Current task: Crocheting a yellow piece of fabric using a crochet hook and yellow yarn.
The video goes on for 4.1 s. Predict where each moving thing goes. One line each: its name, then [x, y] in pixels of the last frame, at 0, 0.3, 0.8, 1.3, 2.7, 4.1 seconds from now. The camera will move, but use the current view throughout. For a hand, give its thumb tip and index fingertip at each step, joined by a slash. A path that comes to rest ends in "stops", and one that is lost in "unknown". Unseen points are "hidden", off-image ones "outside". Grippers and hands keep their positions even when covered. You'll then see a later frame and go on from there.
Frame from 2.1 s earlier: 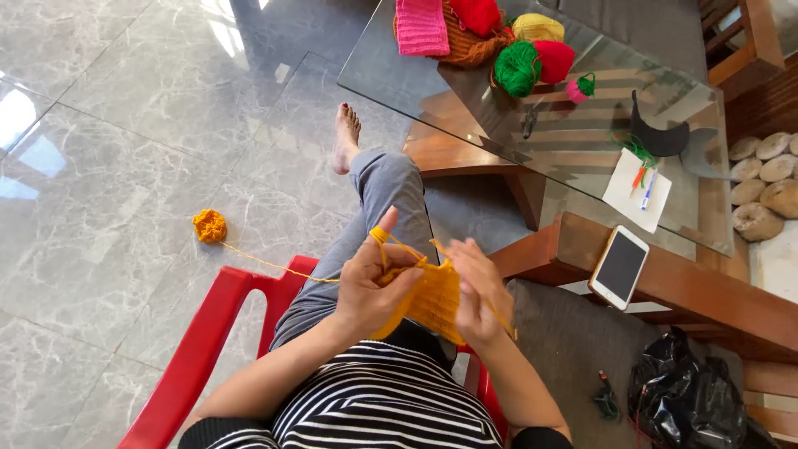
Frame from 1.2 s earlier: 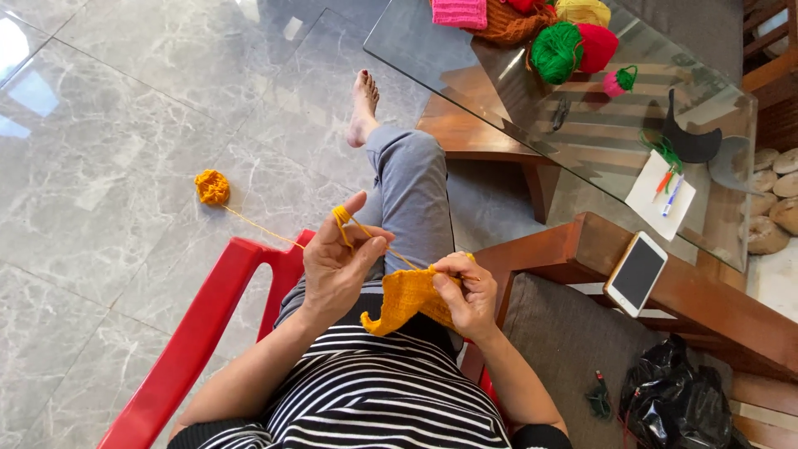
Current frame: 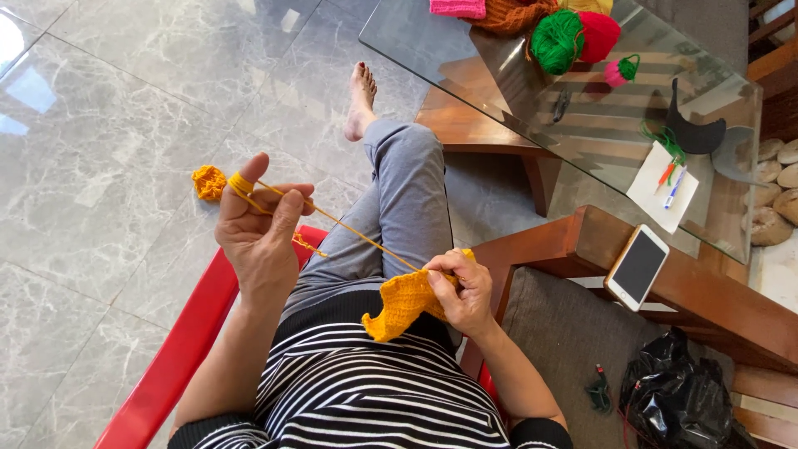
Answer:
thin golden crochet hook: hidden hidden hidden [501, 299] [484, 304] [476, 289]
left hand: [298, 193]/[262, 156] [391, 267]/[379, 220] [422, 277]/[423, 264] [416, 273]/[424, 265] [431, 278]/[435, 268] [394, 275]/[364, 287]
right hand: [429, 271]/[424, 271] [435, 261]/[426, 257] [444, 274]/[430, 267] [517, 306]/[479, 292] [466, 299]/[444, 286] [471, 288]/[457, 275]

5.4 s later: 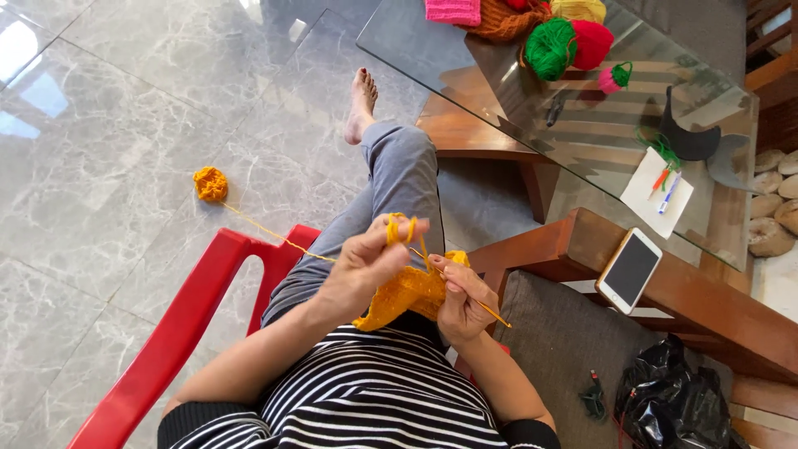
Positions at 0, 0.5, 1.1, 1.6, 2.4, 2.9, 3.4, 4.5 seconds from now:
yellow crocheted fabric: [413, 293] [412, 289] [414, 288] [417, 296] [417, 309] [413, 302] [414, 302] [420, 299]
thin golden crochet hook: [464, 288] [465, 293] [473, 309] [482, 299] [488, 288] [483, 268] [485, 282] [493, 300]
left hand: [411, 254]/[426, 234] [412, 237]/[379, 170] [434, 299]/[412, 189] [437, 282]/[414, 200] [437, 306]/[429, 217] [422, 298]/[425, 225] [420, 289]/[424, 224] [427, 285]/[427, 226]
right hand: [452, 283]/[444, 269] [451, 283]/[447, 272] [452, 291]/[448, 277] [468, 291]/[460, 272] [497, 289]/[478, 277] [500, 261]/[483, 264] [493, 278]/[476, 278] [503, 308]/[484, 295]

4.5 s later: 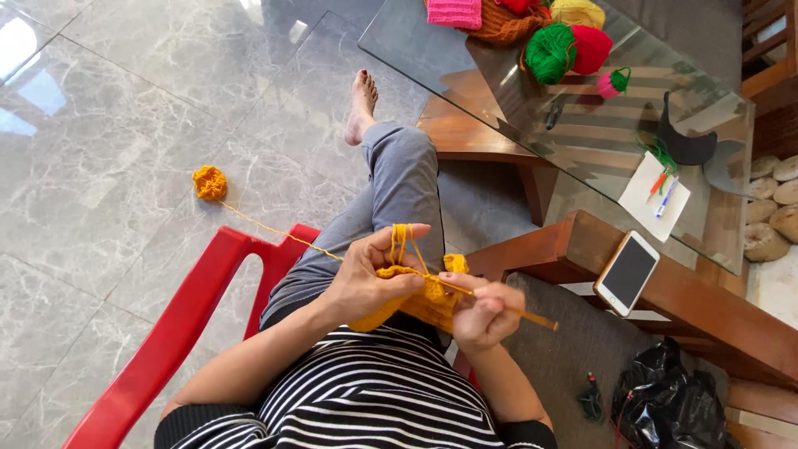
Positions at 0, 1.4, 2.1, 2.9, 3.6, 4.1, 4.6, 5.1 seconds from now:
thin golden crochet hook: [493, 301] [481, 294] [496, 287] [474, 301] [494, 308] [497, 310] [484, 320] [478, 331]
left hand: [427, 285]/[428, 227] [432, 273]/[428, 226] [428, 281]/[427, 264] [436, 284]/[420, 211] [427, 283]/[418, 210] [429, 292]/[434, 217] [440, 294]/[424, 214] [432, 281]/[423, 214]
right hand: [503, 308]/[484, 296] [476, 292]/[462, 278] [507, 286]/[489, 286] [450, 291]/[445, 284] [489, 308]/[478, 291] [492, 314]/[477, 298] [470, 324]/[465, 309] [462, 327]/[463, 315]

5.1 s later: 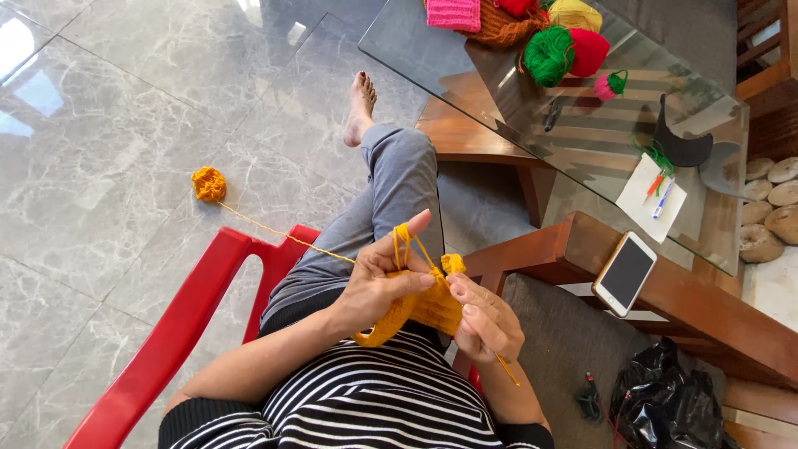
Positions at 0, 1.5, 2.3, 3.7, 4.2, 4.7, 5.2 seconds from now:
yellow crocheted fabric: [423, 303] [422, 304] [432, 330] [430, 310] [428, 312] [427, 310] [439, 287]
thin golden crochet hook: [480, 331] [493, 295] [492, 291] [503, 304] [499, 282] [503, 288] [474, 334]
left hand: [434, 281]/[425, 214] [439, 291]/[442, 230] [387, 275]/[414, 235] [446, 303]/[448, 219] [435, 296]/[444, 225] [430, 290]/[438, 224] [428, 273]/[434, 266]
right hand: [464, 326]/[465, 315] [494, 296]/[477, 288] [500, 288]/[482, 288] [505, 299]/[490, 293] [522, 279]/[503, 280] [521, 289]/[502, 286] [451, 327]/[460, 313]

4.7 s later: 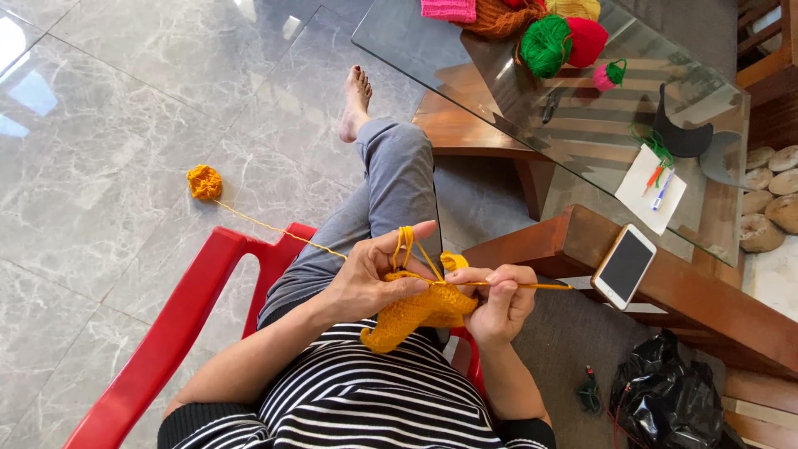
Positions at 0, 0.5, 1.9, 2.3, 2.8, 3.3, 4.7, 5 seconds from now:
yellow crocheted fabric: [424, 308] [436, 284] [425, 290] [426, 293] [432, 306] [431, 286] stops
thin golden crochet hook: [501, 284] [472, 332] [508, 296] [475, 303] [495, 285] [483, 294] [498, 288] [507, 297]
left hand: [427, 288]/[435, 221] [425, 270]/[430, 263] [430, 274]/[436, 228] [444, 279]/[445, 240] [409, 261]/[394, 255] [451, 311]/[449, 222] [440, 269]/[437, 225] [433, 274]/[434, 230]
right hand: [519, 285]/[500, 283] [449, 325]/[458, 310] [523, 301]/[502, 291] [458, 298]/[457, 288] [504, 281]/[484, 281] [479, 290]/[468, 280] [497, 291]/[483, 279] [509, 300]/[496, 288]

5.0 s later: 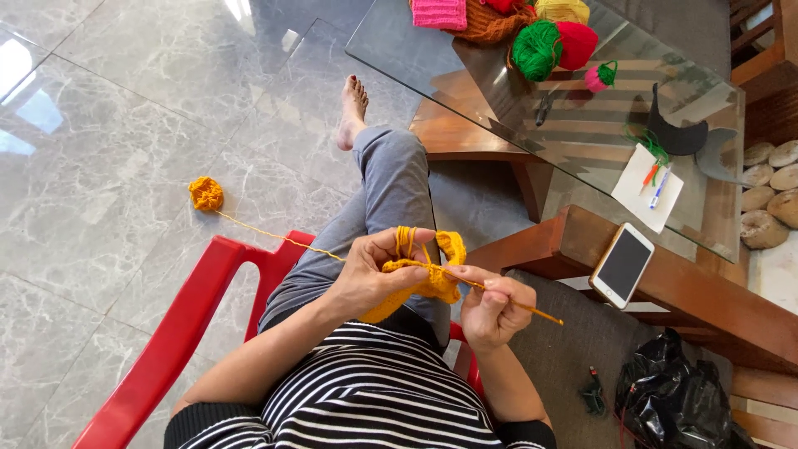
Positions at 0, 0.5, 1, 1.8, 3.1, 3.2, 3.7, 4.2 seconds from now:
thin golden crochet hook: [501, 297] [484, 324] [479, 316] [495, 304] [492, 295] [491, 287] [490, 314] [498, 314]
left hand: [428, 275]/[428, 232] [430, 283]/[429, 229] [441, 282]/[438, 235] [434, 282]/[432, 233] [430, 270]/[430, 249] [422, 260]/[420, 254] [430, 279]/[425, 236] [418, 258]/[410, 242]
right hand: [504, 299]/[490, 288] [465, 325]/[468, 311] [461, 316]/[462, 301] [490, 308]/[480, 292] [492, 301]/[481, 286] [498, 295]/[484, 283] [479, 312]/[470, 296] [495, 317]/[481, 300]

